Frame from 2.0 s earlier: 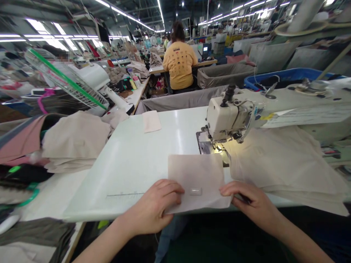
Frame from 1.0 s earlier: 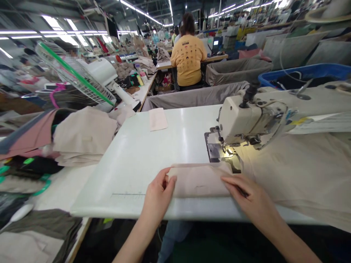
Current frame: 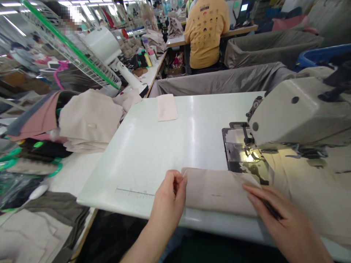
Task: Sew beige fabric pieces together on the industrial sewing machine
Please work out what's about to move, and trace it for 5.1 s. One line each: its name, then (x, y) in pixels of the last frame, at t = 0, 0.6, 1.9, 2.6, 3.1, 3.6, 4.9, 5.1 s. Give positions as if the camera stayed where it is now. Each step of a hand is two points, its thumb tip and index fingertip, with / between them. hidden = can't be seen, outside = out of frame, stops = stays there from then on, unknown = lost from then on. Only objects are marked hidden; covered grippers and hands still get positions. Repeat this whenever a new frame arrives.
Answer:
beige fabric piece with small tab: (218, 191) (219, 191) (219, 188) (218, 188) (218, 188) (221, 186) (234, 155) (234, 154)
dark thread snips: (271, 210) (274, 212) (277, 205) (277, 202) (275, 200) (262, 203) (249, 184) (250, 184)
left hand: (183, 179)/(181, 183) (184, 177)/(183, 179) (189, 175)/(190, 174) (188, 175)/(186, 172) (187, 174)/(186, 172) (190, 169)/(191, 166) (237, 138)/(239, 134) (237, 138)/(239, 133)
right hand: (251, 199)/(245, 191) (254, 200)/(247, 192) (260, 191)/(249, 184) (258, 188)/(249, 186) (257, 186)/(247, 183) (264, 194)/(251, 186) (250, 180)/(248, 180) (250, 180)/(248, 179)

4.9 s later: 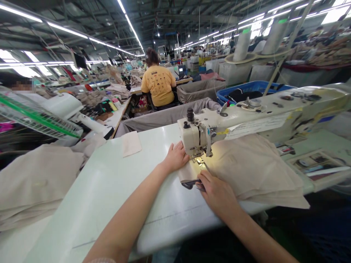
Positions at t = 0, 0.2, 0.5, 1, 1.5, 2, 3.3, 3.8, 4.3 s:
beige fabric piece with small tab: (188, 168) (188, 168) (189, 167) (185, 161) (180, 149) (179, 149) (186, 191) (177, 187) (172, 180)
dark thread snips: (201, 187) (201, 186) (199, 184) (201, 187) (198, 183) (199, 190) (203, 188) (200, 189) (206, 197)
left hand: (188, 155)/(190, 151) (188, 155)/(191, 151) (187, 154)/(189, 150) (196, 184)/(199, 183) (190, 170)/(196, 168) (190, 170)/(195, 164) (193, 178)/(199, 172) (191, 175)/(199, 169) (200, 191)/(204, 189)
right hand: (201, 184)/(200, 184) (201, 183)/(199, 184) (200, 181)/(199, 183) (203, 185)/(197, 177) (199, 181)/(195, 174) (200, 188)/(195, 179) (203, 186)/(199, 183) (200, 187)/(197, 184) (206, 194)/(200, 184)

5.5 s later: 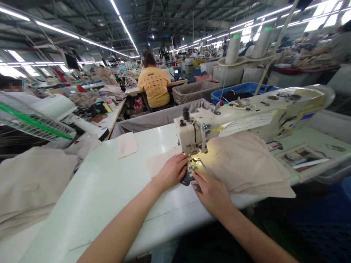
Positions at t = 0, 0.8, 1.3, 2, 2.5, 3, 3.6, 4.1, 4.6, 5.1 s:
beige fabric piece with small tab: (163, 162) (184, 182) (179, 181) (168, 177) (166, 174) (166, 172) (167, 172) (169, 171) (165, 157) (165, 157)
dark thread snips: (196, 187) (207, 192) (209, 195) (204, 191) (198, 184) (199, 185) (199, 185) (202, 190) (195, 174) (197, 187)
left hand: (185, 167)/(191, 161) (167, 174)/(166, 174) (184, 178)/(190, 173) (193, 175)/(197, 169) (189, 171)/(194, 166) (189, 170)/(194, 167) (189, 170)/(194, 166) (192, 186)/(197, 186) (185, 167)/(191, 168) (184, 166)/(192, 162)
right hand: (197, 184)/(192, 177) (213, 192)/(198, 181) (217, 197)/(201, 191) (205, 190)/(197, 186) (200, 182)/(195, 182) (200, 182)/(195, 183) (201, 183)/(195, 182) (206, 188)/(196, 182) (196, 173)/(192, 171) (198, 183)/(192, 176)

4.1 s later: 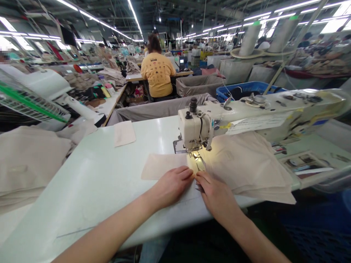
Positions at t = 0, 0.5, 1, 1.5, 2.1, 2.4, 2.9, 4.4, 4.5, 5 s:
beige fabric piece with small tab: (167, 165) (164, 151) (164, 150) (163, 149) (158, 155) (190, 205) (194, 198) (189, 178) (189, 174) (188, 168)
dark thread snips: (200, 188) (194, 171) (194, 183) (193, 183) (192, 182) (195, 184) (198, 184) (197, 181) (196, 176) (207, 191)
left hand: (190, 183)/(195, 183) (184, 162)/(190, 164) (183, 161)/(192, 158) (183, 161)/(190, 157) (183, 159)/(187, 153) (184, 168)/(187, 167) (187, 168)/(191, 163) (189, 176)/(193, 172) (188, 172)/(191, 168) (185, 175)/(192, 169)
right hand: (203, 186)/(193, 179) (195, 170)/(190, 167) (196, 180)/(190, 172) (197, 182)/(189, 174) (196, 183)/(189, 175) (194, 183)/(191, 179) (197, 183)/(192, 179) (197, 180)/(193, 173) (195, 176)/(192, 171) (200, 185)/(207, 195)

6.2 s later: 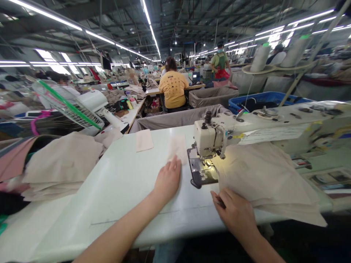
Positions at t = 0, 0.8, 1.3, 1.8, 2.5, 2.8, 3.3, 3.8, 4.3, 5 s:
beige fabric piece with small tab: (258, 174) (247, 172) (226, 188) (191, 192) (191, 198) (181, 200) (183, 197) (181, 198) (183, 198) (184, 202)
dark thread snips: (221, 202) (267, 195) (237, 238) (224, 229) (203, 222) (213, 218) (230, 212) (214, 198) (213, 200) (215, 205)
left hand: (176, 175)/(181, 166) (179, 168)/(181, 162) (210, 213)/(222, 207) (165, 198)/(178, 193) (179, 227)/(181, 191) (164, 218)/(173, 222) (161, 206)/(159, 210) (160, 196)/(159, 200) (155, 202)/(160, 193) (156, 205)/(162, 200)
right hand: (213, 194)/(220, 205) (258, 190)/(248, 188) (225, 235)/(225, 223) (219, 220)/(213, 221) (204, 218)/(200, 222) (203, 239)/(198, 214) (214, 210)/(215, 212) (205, 196)/(205, 195) (202, 198)/(200, 198) (203, 203)/(202, 202)

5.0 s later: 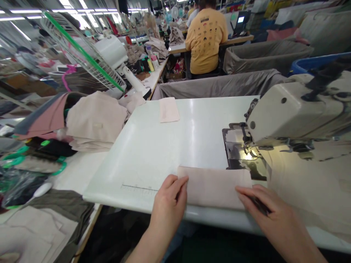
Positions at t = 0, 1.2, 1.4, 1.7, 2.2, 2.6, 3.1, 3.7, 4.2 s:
beige fabric piece with small tab: (214, 187) (212, 185) (212, 184) (212, 183) (217, 181) (229, 161) (235, 155) (236, 153) (235, 145)
dark thread snips: (260, 205) (264, 202) (263, 199) (261, 198) (252, 201) (249, 189) (248, 183) (248, 180) (248, 184)
left hand: (183, 184)/(190, 180) (187, 179)/(189, 176) (188, 178)/(189, 176) (187, 178)/(188, 176) (188, 173)/(192, 170) (230, 150)/(226, 138) (238, 143)/(239, 139) (239, 141)/(237, 138) (243, 174)/(246, 174)
right hand: (242, 197)/(237, 193) (246, 189)/(240, 189) (246, 189)/(240, 190) (246, 188)/(240, 189) (250, 190)/(242, 188) (244, 184)/(244, 179) (246, 179)/(246, 176) (246, 176)/(246, 174) (248, 181)/(244, 167)

